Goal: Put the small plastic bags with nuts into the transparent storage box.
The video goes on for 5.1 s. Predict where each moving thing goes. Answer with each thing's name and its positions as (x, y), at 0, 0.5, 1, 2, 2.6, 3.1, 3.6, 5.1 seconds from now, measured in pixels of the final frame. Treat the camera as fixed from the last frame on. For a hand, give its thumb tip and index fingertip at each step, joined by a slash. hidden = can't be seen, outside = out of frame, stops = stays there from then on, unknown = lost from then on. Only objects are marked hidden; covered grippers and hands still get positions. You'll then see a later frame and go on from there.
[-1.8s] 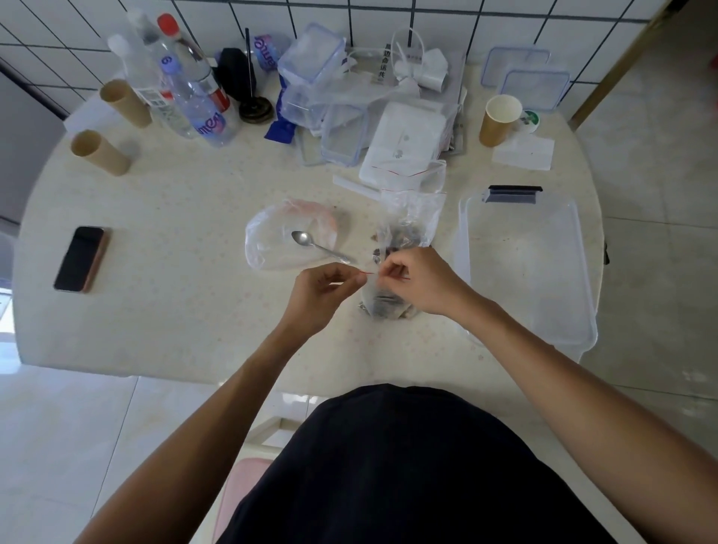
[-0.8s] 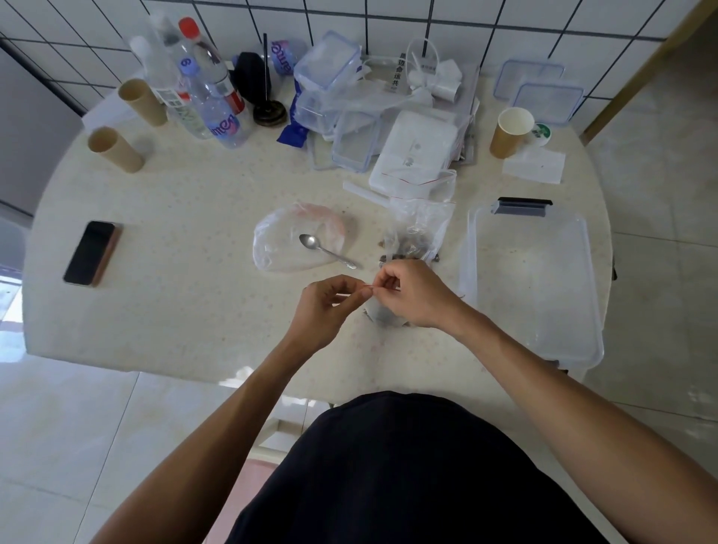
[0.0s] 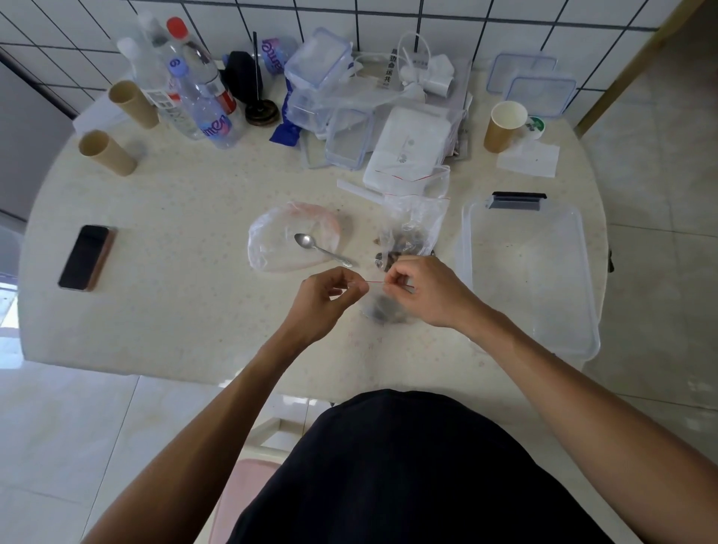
small clear zip bag of nuts: (387, 305) (385, 304) (389, 303) (391, 326) stops
small clear zip bag of nuts: (409, 230) (409, 230) (409, 230) (409, 230) (409, 230) (402, 249) (392, 287) (388, 285)
left hand: (364, 285)/(364, 290) (367, 287)/(367, 289) (361, 284)/(362, 287) (342, 268)/(346, 274) (390, 215)/(374, 213) (393, 242)/(393, 243) (370, 269)/(372, 267) (368, 262)/(368, 267)
right hand: (384, 286)/(389, 291) (392, 288)/(396, 292) (413, 287)/(418, 290) (425, 275)/(430, 275) (429, 218)/(435, 197) (418, 249)/(419, 249) (388, 274)/(388, 274) (382, 265)/(385, 270)

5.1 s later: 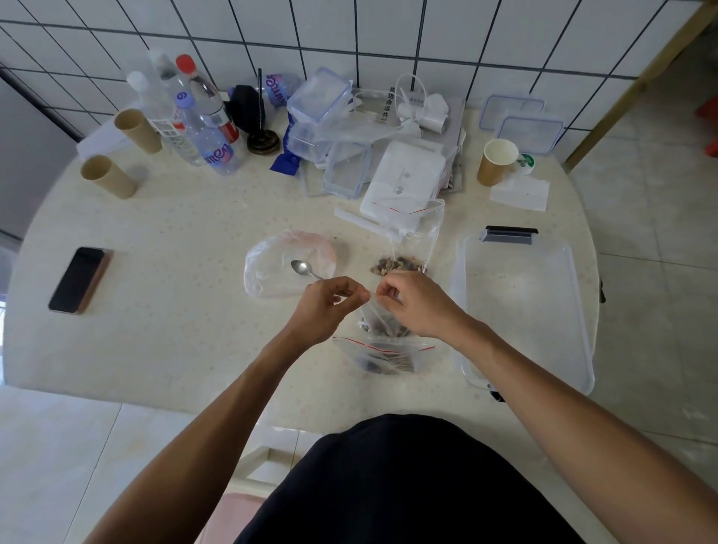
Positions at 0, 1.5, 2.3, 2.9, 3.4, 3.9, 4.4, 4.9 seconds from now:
small clear zip bag of nuts: (384, 316) (382, 314) (385, 331) (381, 324) stops
small clear zip bag of nuts: (405, 238) (405, 238) (405, 238) (405, 238) (402, 247) (386, 289) (378, 287) (377, 287)
left hand: (364, 293)/(363, 298) (353, 302)/(350, 307) (355, 314)/(352, 322) (383, 232)/(388, 203) (376, 238)/(372, 233) (366, 283)/(366, 280) (354, 277)/(354, 278) (357, 274)/(357, 275)
right hand: (377, 297)/(380, 301) (423, 299)/(434, 309) (413, 314)/(418, 322) (422, 231)/(417, 205) (419, 241)/(426, 247) (376, 281)/(380, 283) (378, 280)/(378, 282) (364, 275)/(372, 281)

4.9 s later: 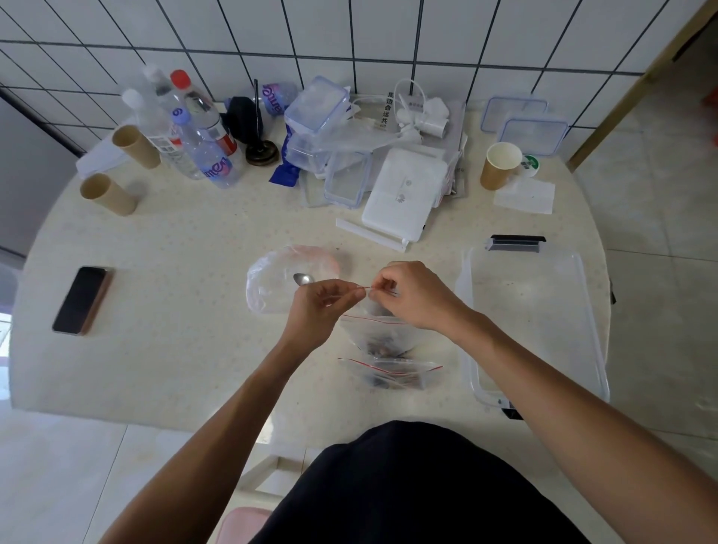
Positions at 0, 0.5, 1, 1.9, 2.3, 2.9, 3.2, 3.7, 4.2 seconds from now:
small clear zip bag of nuts: (393, 374) (393, 374) (393, 374) (393, 374) (393, 374) (393, 374) (393, 374) (394, 369) (398, 351)
small clear zip bag of nuts: (385, 338) (385, 338) (385, 338) (385, 338) (385, 338) (385, 338) (393, 348) (395, 358) (401, 347)
small clear zip bag of nuts: (381, 306) (381, 307) (385, 304) (391, 305) (397, 306) (391, 325) (396, 326) (399, 335) (408, 344)
left hand: (360, 291)/(361, 291) (362, 292)/(362, 294) (362, 289)/(360, 295) (381, 290)/(381, 294) (370, 296)/(370, 299) (343, 319)/(353, 327) (371, 347)/(373, 342) (374, 354)/(370, 354) (374, 309)/(376, 315)
right hand: (368, 292)/(376, 298) (370, 291)/(377, 298) (392, 287)/(396, 293) (406, 287)/(410, 292) (422, 296)/(439, 302) (426, 320)/(417, 324) (419, 347)/(413, 339) (418, 357)/(418, 358) (435, 316)/(429, 314)

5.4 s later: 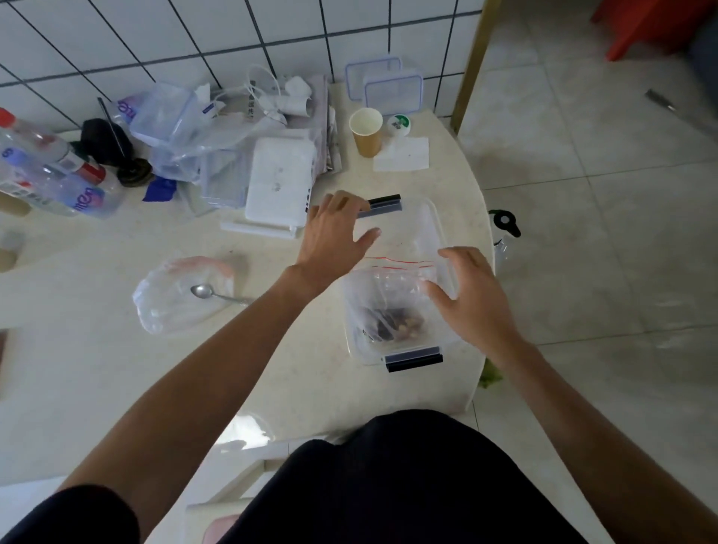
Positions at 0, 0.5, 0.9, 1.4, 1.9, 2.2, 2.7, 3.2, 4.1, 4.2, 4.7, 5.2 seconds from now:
small clear zip bag of nuts: (388, 307) (395, 308) (416, 315) (488, 380) outside outside outside outside outside outside outside hidden
small clear zip bag of nuts: (385, 299) (391, 299) (404, 311) (477, 396) outside outside outside hidden hidden outside hidden hidden
small clear zip bag of nuts: (383, 292) (386, 289) (390, 305) (464, 411) outside outside outside hidden hidden hidden hidden hidden
transparent storage box with black latches: (397, 283) (407, 284) (402, 301) (464, 398) outside outside outside hidden hidden outside hidden hidden
left hand: (377, 230)/(365, 210) (381, 203)/(370, 208) (325, 259)/(315, 270) (398, 468)/(378, 466) outside outside outside unknown
right hand: (428, 282)/(441, 254) (438, 329)/(436, 344) (473, 302)/(472, 310) (482, 309)/(478, 315) outside outside outside outside outside outside outside unknown

